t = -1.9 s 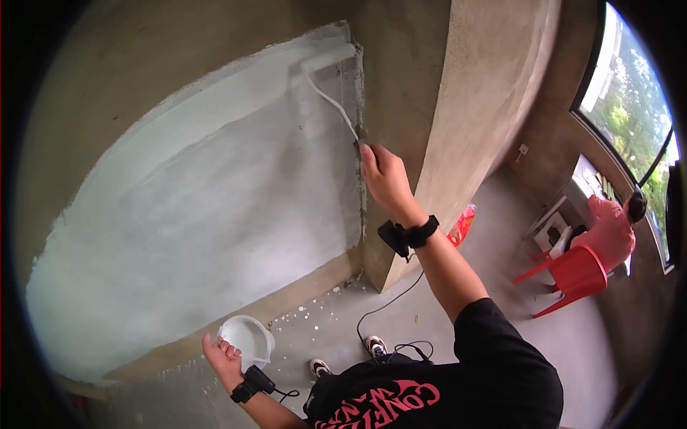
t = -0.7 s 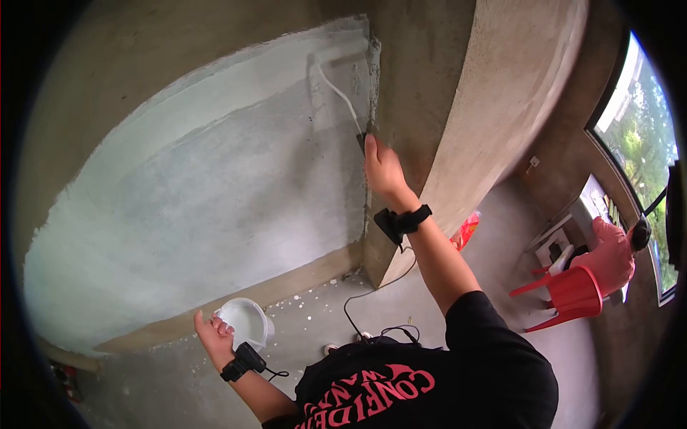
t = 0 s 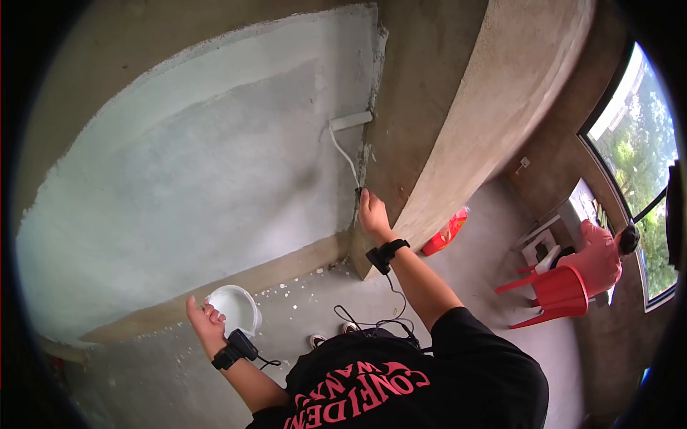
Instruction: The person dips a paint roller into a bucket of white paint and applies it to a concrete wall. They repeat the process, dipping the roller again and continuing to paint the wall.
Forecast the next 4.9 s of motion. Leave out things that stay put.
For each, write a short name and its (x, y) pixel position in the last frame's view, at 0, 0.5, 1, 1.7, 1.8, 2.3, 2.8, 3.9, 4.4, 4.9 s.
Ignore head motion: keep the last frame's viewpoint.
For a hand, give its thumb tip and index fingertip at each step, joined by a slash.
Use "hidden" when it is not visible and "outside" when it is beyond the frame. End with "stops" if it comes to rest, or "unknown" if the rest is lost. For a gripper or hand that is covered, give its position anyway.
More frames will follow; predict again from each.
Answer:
paint roller with black handle: (347, 158) (347, 161) (329, 71) (336, 180) (338, 182) (307, 97) (309, 139) (263, 86) (283, 153) (297, 185)
right hand: (365, 189)/(364, 200) (367, 193)/(367, 202) (352, 108)/(352, 126) (356, 211)/(357, 219) (356, 212)/(357, 220) (337, 140)/(338, 154) (332, 178)/(334, 188) (290, 126)/(298, 145) (303, 189)/(306, 201) (313, 214)/(316, 225)

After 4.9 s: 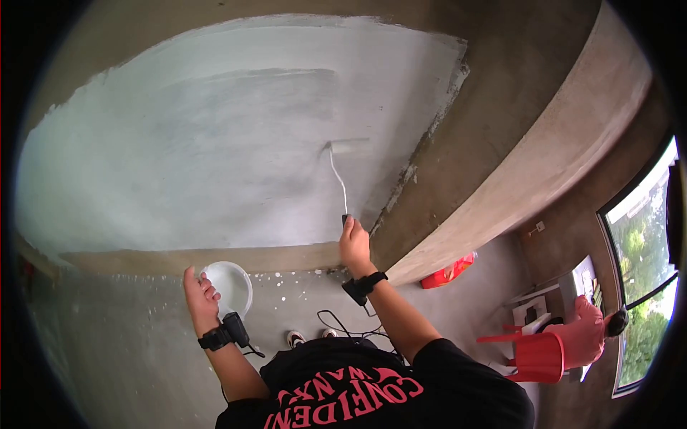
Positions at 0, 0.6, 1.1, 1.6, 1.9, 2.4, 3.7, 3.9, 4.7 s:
paint roller with black handle: (341, 182) (337, 132) (335, 174) (330, 140) (323, 107) (320, 144) (310, 130) (319, 172) (274, 101)
right hand: (349, 216)/(347, 227) (345, 175)/(341, 190) (343, 209)/(343, 223) (341, 183)/(340, 199) (330, 154)/(330, 172) (326, 187)/(326, 201) (318, 172)/(321, 185) (326, 207)/(328, 218) (289, 141)/(297, 154)

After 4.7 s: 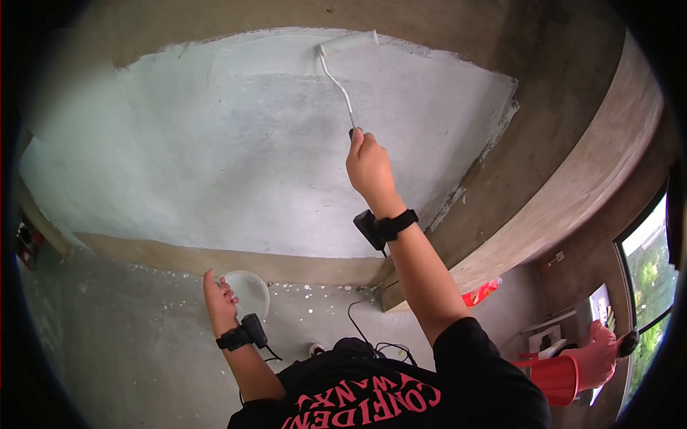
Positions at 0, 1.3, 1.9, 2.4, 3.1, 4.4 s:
paint roller with black handle: (343, 91) (347, 83) (390, 161) (325, 100) (357, 123) (352, 139)
white paint bucket: (245, 296) (246, 298) (237, 309) (227, 343) (234, 397) (239, 374)
left hand: (210, 267)/(220, 281) (202, 276)/(215, 290) (204, 295)/(216, 306) (210, 335)/(215, 344) (210, 386)/(214, 388) (219, 369)/(222, 371)
right hand: (357, 134)/(360, 151) (350, 119)/(348, 136) (397, 193)/(403, 203) (349, 128)/(361, 127) (379, 152)/(392, 155) (377, 159)/(391, 157)

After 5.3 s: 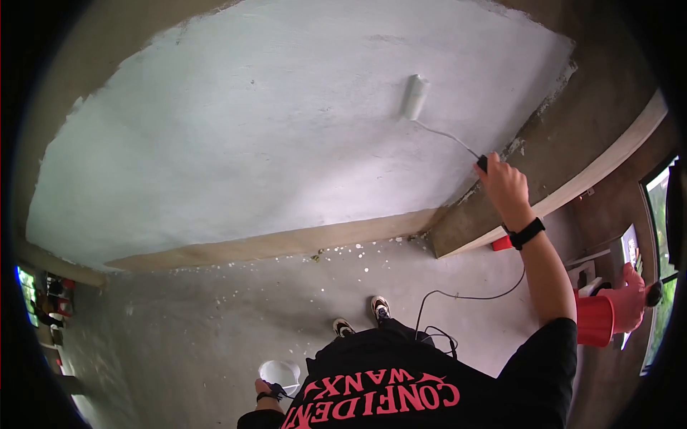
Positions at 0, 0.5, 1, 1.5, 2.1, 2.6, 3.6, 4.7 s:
paint roller with black handle: (445, 135) (441, 133) (287, 143) (381, 140) (466, 146) (385, 90) (386, 38) (297, 87)
white paint bucket: (279, 376) (278, 368) (289, 386) (286, 387) (278, 363) (287, 374) stops
left hand: (263, 376)/(265, 379) (258, 370)/(261, 373) (273, 386)/(279, 388) (268, 380)/(270, 382) (257, 363)/(261, 366) (276, 376)/(272, 379) (266, 367)/(263, 370) (273, 381)/(273, 384)
right hand: (477, 168)/(495, 168) (470, 169)/(490, 170) (333, 165)/(354, 159) (419, 169)/(440, 166) (482, 193)/(494, 194) (402, 153)/(415, 137) (384, 113)/(381, 132) (313, 155)/(326, 136)

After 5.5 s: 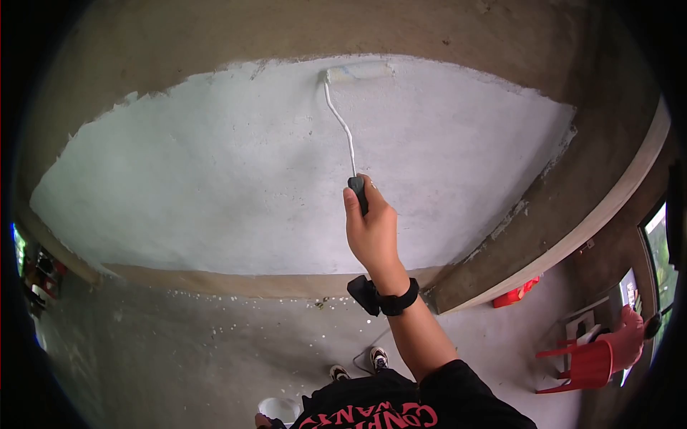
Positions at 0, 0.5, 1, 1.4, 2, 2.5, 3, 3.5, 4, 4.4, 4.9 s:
paint roller with black handle: (348, 131) (301, 133) (291, 130) (297, 192) (315, 204) (304, 187) (386, 189) (482, 200) (513, 214) (525, 215) (529, 184)
white paint bucket: (279, 411) (276, 408) (278, 413) (278, 414) (278, 414) (280, 413) (277, 409) (280, 401) (285, 392) stops
left hand: (265, 415)/(267, 418) (261, 413)/(265, 415) (258, 411)/(263, 413) (258, 411)/(264, 413) (259, 411)/(263, 412) (262, 411)/(264, 414) (261, 410)/(263, 414) (262, 398)/(265, 401) (269, 390)/(272, 394) stops
right hand: (350, 193)/(357, 183) (306, 193)/(318, 179) (288, 195)/(296, 187) (294, 240)/(300, 234) (318, 249)/(327, 239) (341, 223)/(351, 208) (424, 215)/(429, 205) (507, 226)/(510, 221) (524, 246)/(519, 257) (524, 250)/(521, 257) (540, 219)/(542, 238)

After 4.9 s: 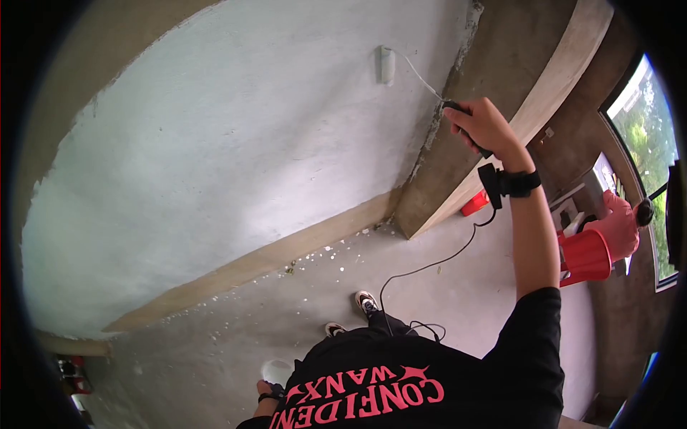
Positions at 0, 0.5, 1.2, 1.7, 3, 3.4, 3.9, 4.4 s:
paint roller with black handle: (416, 73) (399, 77) (454, 75) (400, 89) (445, 85) (344, 119) (205, 176) (276, 151)
white paint bucket: (277, 373) (275, 374) (273, 368) (273, 367) (279, 376) (279, 368) (282, 376) (292, 396)
left hand: (268, 380)/(268, 384) (265, 377)/(265, 379) (264, 373)/(266, 377) (261, 369)/(264, 373) (268, 374)/(270, 377) (265, 373)/(266, 377) (269, 382)/(271, 384) (288, 404)/(287, 406)
right hand: (447, 111)/(460, 132) (436, 110)/(450, 129) (473, 103)/(481, 122) (427, 119)/(442, 139) (462, 117)/(471, 133) (377, 152)/(389, 166) (239, 200)/(256, 204) (314, 183)/(321, 186)

